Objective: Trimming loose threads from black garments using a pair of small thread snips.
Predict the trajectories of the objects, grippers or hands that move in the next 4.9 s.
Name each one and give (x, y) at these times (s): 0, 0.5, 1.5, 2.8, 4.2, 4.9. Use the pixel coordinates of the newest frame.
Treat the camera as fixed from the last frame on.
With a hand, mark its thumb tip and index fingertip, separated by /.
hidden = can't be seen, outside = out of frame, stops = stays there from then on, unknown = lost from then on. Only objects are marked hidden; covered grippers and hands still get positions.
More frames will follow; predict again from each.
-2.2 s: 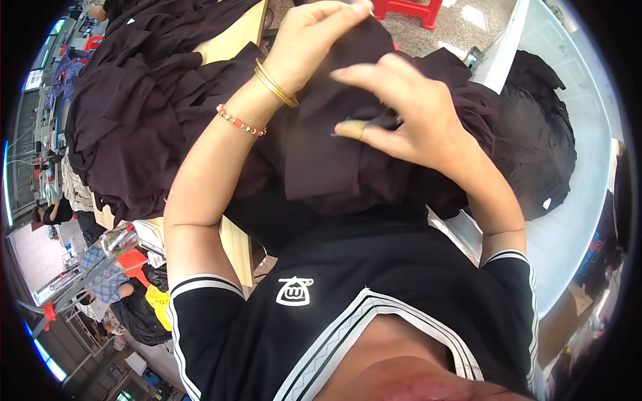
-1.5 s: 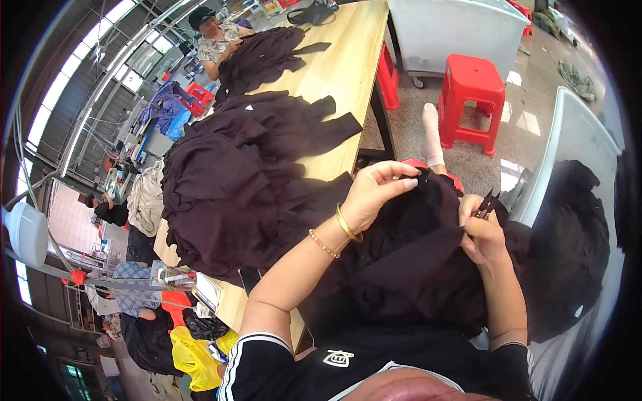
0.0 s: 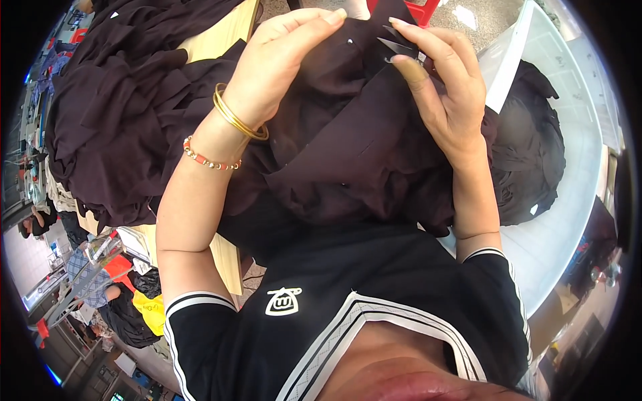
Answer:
small thread snips: (403, 46) (389, 54) (420, 57) (390, 47) (401, 50) (431, 39)
left hand: (331, 19)/(348, 20) (353, 36)/(368, 34) (360, 40)/(377, 43) (348, 38)/(363, 33) (302, 47)/(304, 48) (306, 40)/(318, 40)
right hand: (393, 61)/(400, 26) (392, 65)/(390, 30) (391, 69)/(393, 43) (383, 64)/(384, 28) (376, 43)/(391, 50) (406, 27)/(411, 39)

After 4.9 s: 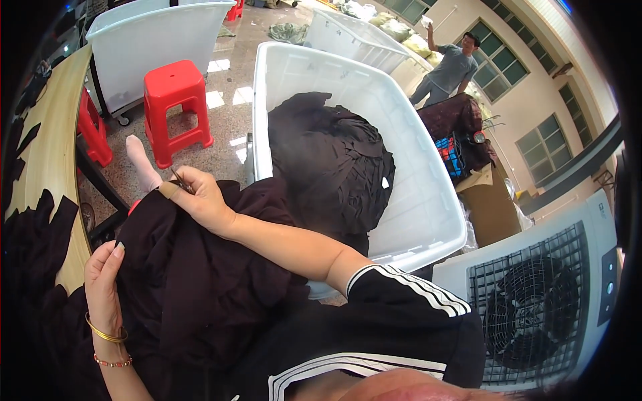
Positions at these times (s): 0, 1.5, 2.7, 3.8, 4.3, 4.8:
small thread snips: (182, 181) (146, 234) hidden hidden (198, 226) (224, 163)
black garment: (191, 281) (157, 344) (76, 339) (94, 390) stops
black garment: hidden hidden (207, 292) (223, 331) (226, 332) (209, 328)
left hand: (117, 248)/(124, 243) (124, 238)/(134, 230) unknown
right hand: (162, 188)/(172, 193) (157, 239)/(140, 227) (244, 122)/(238, 100) (190, 240)/(179, 233) (195, 246)/(181, 231) (203, 176)/(191, 171)

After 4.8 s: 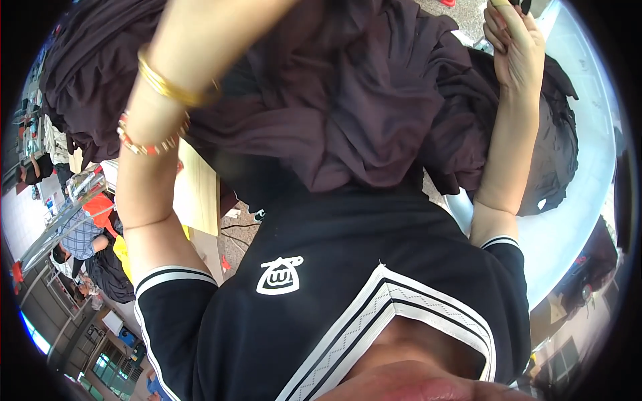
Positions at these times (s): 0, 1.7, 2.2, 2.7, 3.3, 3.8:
small thread snips: (524, 6) hidden (556, 40) hidden hidden outside
black garment: (331, 100) (173, 56) (346, 99) (346, 90) (388, 79) (340, 71)
left hand: outside (106, 58)/outside (317, 24)/(320, 3) outside outside outside

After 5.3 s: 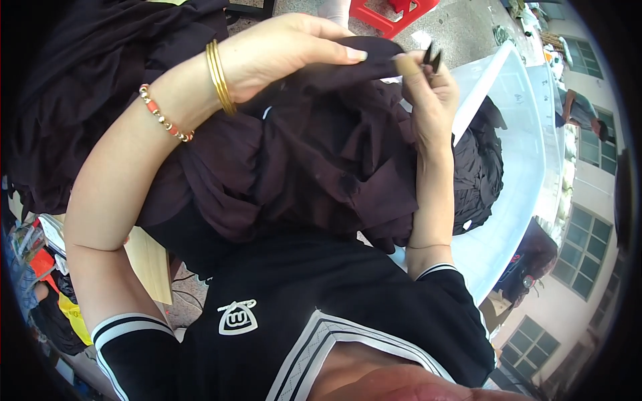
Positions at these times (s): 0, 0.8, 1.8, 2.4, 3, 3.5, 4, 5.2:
small thread snips: (431, 59) (377, 63) (403, 64) (361, 86) (422, 92) (447, 78) (459, 81) hidden
black garment: (306, 150) (299, 159) (299, 163) (294, 172) (292, 174) (46, 106) hidden hidden
black garment: hidden hidden hidden hidden hidden (307, 148) (307, 148) (339, 247)
left hand: (358, 54)/(368, 51) (342, 49)/(353, 47) (340, 82)/(350, 87) (329, 82)/(344, 91) (350, 111)/(331, 107) unknown
right hand: (398, 63)/(400, 58) (373, 78)/(381, 50) (387, 76)/(399, 50) (362, 97)/(360, 72) (451, 68)/(455, 51) (472, 61)/(465, 45) (475, 62)/(467, 45) (500, 265)/(465, 220)

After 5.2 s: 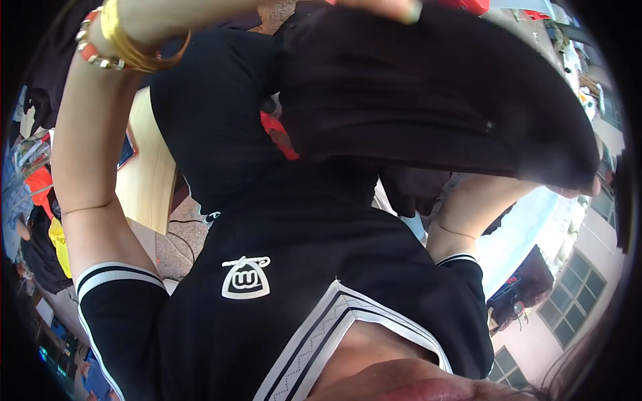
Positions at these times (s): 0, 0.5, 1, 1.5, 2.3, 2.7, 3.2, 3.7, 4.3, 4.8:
small thread snips: hidden hidden (607, 247) (520, 71) (511, 34) (450, 27) (433, 15) (468, 45) (426, 24) (426, 26)
black garment: (421, 95) (460, 71) (444, 91) (396, 112) (377, 70) (369, 62) (369, 61) (367, 66) (355, 76) (354, 79)
left hand: (412, 15)/outside (376, 116)/(364, 84) outside (436, 69)/(437, 44) outside outside outside outside (415, 2)/outside (406, 8)/outside

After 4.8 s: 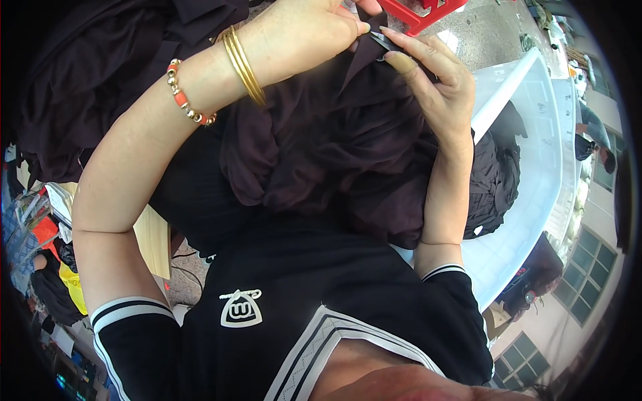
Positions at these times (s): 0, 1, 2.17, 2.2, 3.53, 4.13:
small thread snips: (387, 43) (415, 36) (365, 61) (365, 62) hidden hidden
black garment: (311, 130) (317, 147) (306, 132) (306, 133) (95, 146) (82, 75)
black garment: hidden hidden hidden hidden (329, 77) (364, 109)
left hand: (361, 28)/outside (364, 70)/(333, 44) (339, 36)/(350, 36) (339, 37)/(350, 36) unknown
right hand: (387, 62)/(387, 34) (393, 34)/(389, 35) (365, 76)/(366, 49) (366, 76)/(366, 50) (378, 24)/(368, 17) (411, 25)/(404, 22)

